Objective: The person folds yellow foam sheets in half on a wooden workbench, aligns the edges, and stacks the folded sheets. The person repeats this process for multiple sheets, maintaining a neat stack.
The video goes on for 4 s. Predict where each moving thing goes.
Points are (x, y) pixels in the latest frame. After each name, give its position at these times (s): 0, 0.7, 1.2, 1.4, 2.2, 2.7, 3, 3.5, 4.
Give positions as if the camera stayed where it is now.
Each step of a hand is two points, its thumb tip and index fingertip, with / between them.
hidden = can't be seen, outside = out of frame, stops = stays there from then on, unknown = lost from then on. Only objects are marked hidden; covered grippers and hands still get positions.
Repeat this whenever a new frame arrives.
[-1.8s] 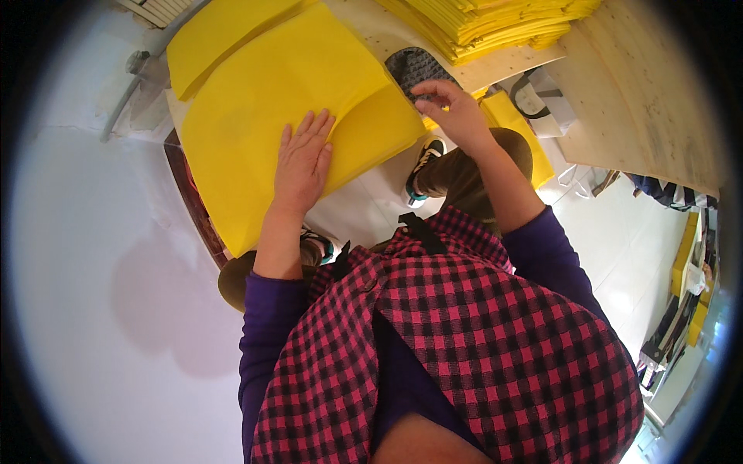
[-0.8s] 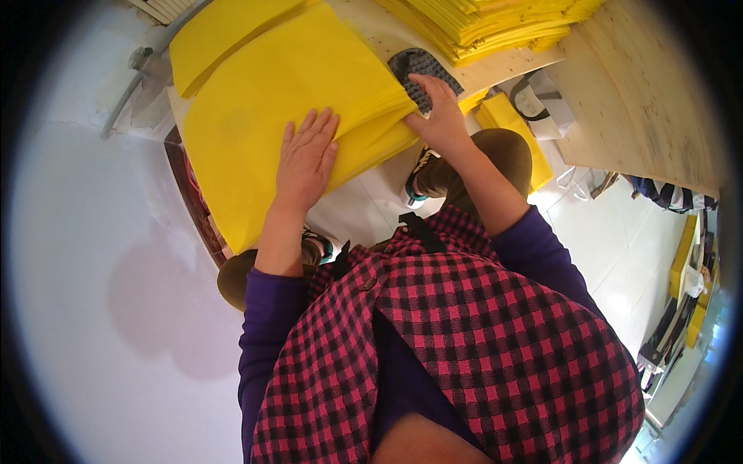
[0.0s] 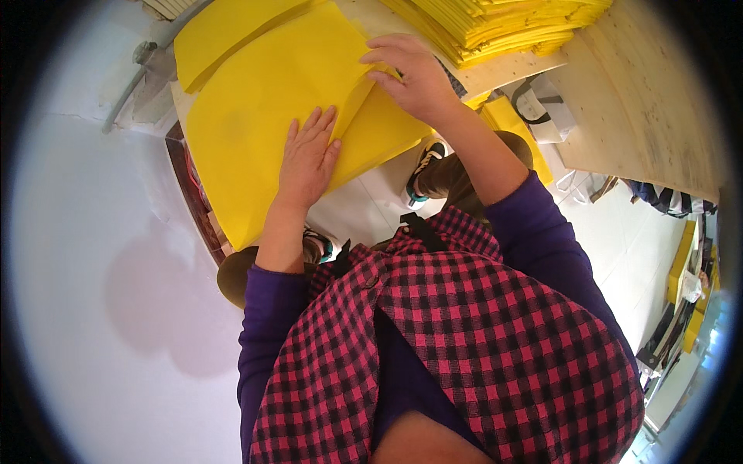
right hand: (376, 75)/(374, 64) (417, 129)/(416, 103) (415, 120)/(416, 92) (417, 113)/(413, 86) (381, 74)/(379, 62) (425, 112)/(427, 107) (431, 91)/(435, 83) (428, 83)/(429, 80) (424, 114)/(423, 106)

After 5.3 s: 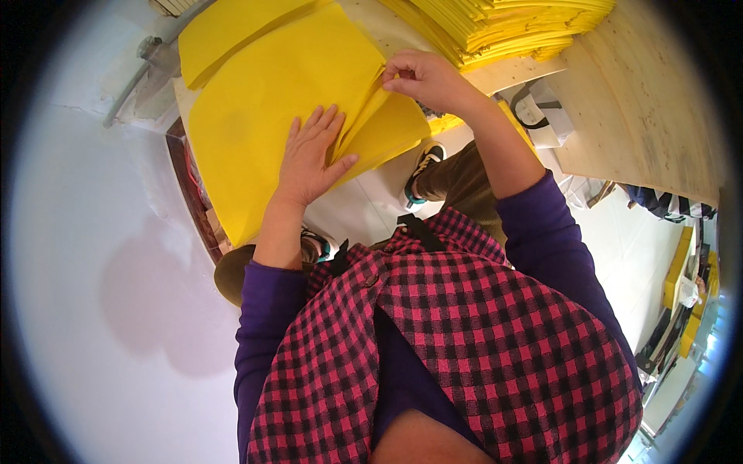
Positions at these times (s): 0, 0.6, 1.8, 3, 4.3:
right hand: (386, 87)/(388, 79) (417, 95)/(409, 67) (433, 93)/(431, 86) (404, 95)/(389, 88) (416, 123)/(414, 114)

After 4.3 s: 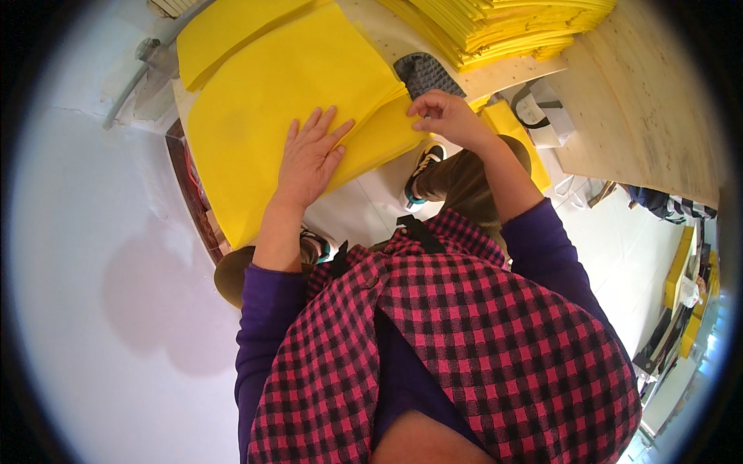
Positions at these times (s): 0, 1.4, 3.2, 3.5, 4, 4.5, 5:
bunch of yellow foam sheets: (294, 104) (294, 105) (289, 117) (290, 118) (284, 108) (276, 95) (279, 92)
right hand: (416, 124)/(414, 115) (406, 92)/(399, 89) (403, 112)/(391, 102) (403, 111)/(392, 102) (395, 92)/(392, 84) (380, 61)/(382, 61) (377, 61)/(377, 61)

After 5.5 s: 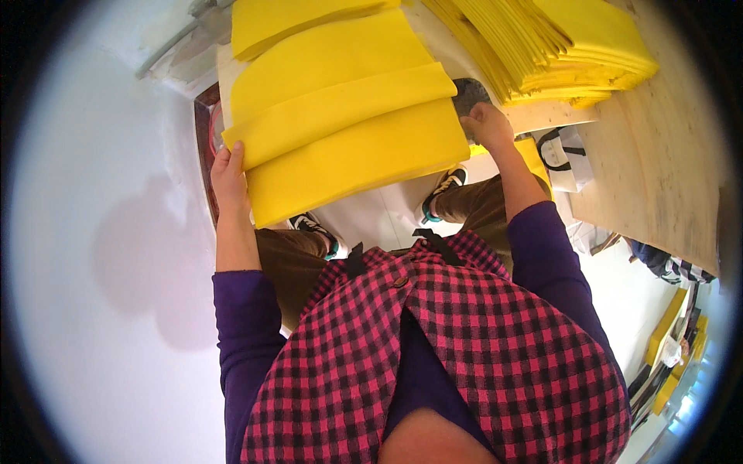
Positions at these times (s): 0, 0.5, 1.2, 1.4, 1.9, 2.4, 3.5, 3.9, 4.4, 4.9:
bunch of yellow foam sheets: (337, 84) (328, 84) (314, 92) (312, 93) (318, 87) (308, 94) (317, 88) (308, 94) (316, 88) (322, 86)
left hand: (237, 143)/(244, 137) (247, 144)/(247, 133) (259, 146)/(250, 124) (249, 143)/(248, 125) (242, 141)/(249, 128) (258, 146)/(246, 123) (249, 144)/(242, 125) (257, 148)/(242, 123) (241, 143)/(241, 125) (258, 155)/(245, 131)
right hand: (462, 116)/(474, 117) (449, 95)/(450, 86) (317, 151)/(312, 108) (308, 163)/(310, 125) (327, 193)/(336, 168) (320, 143)/(318, 107) (347, 159)/(353, 139) (308, 146)/(292, 110) (313, 189)/(309, 173) (419, 118)/(420, 84)

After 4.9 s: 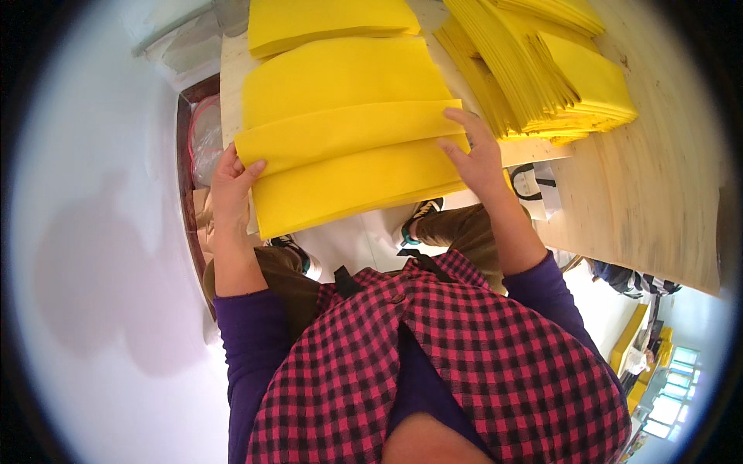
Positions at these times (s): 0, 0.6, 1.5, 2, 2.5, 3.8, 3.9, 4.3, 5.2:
bunch of yellow foam sheets: (347, 99) (351, 99) (348, 99) (354, 119) (354, 113) stops
left hand: (263, 160)/(249, 132) (261, 157)/(236, 127) (257, 169)/(237, 138) (264, 188)/(263, 166) (267, 189)/(270, 174) (255, 173)/(257, 167) (255, 170)/(257, 166) (253, 165)/(254, 167) (251, 160)/(247, 180)
right hand: (436, 145)/(441, 114) (396, 169)/(399, 126) (437, 138)/(427, 101) (463, 161)/(451, 146) (459, 149)/(452, 140) (452, 132)/(451, 124) (451, 131)/(450, 124) (447, 123)/(446, 122) (443, 115)/(449, 123)

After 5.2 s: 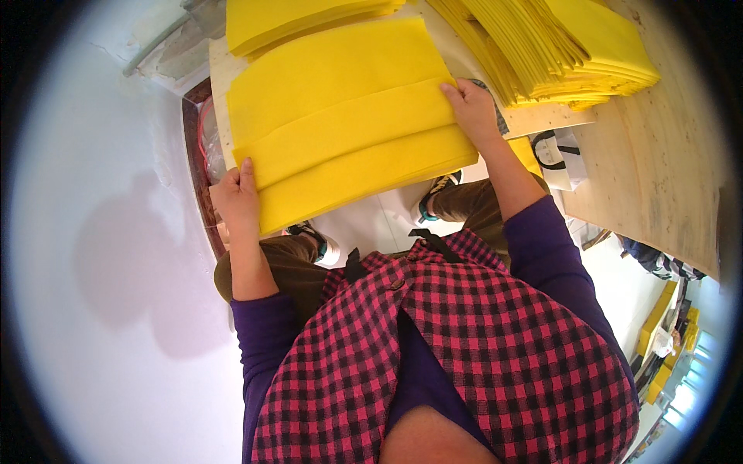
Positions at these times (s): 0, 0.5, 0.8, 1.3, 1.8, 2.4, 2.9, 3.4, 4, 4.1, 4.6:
left hand: (246, 159)/(247, 177) (247, 154)/(246, 175) (248, 152)/(245, 174) (251, 151)/(244, 175) (252, 153)/(244, 176) (251, 152)/(247, 174) (250, 152)/(248, 175) (257, 145)/(242, 131) (354, 140)/(323, 108) (330, 145)/(298, 116) (252, 162)/(221, 143)
right hand: (442, 86)/(451, 93) (442, 87)/(453, 95) (441, 88)/(456, 93) (441, 90)/(455, 94) (454, 82)/(463, 73) (332, 178)/(331, 122) (377, 142)/(389, 97) (398, 128)/(412, 88) stops

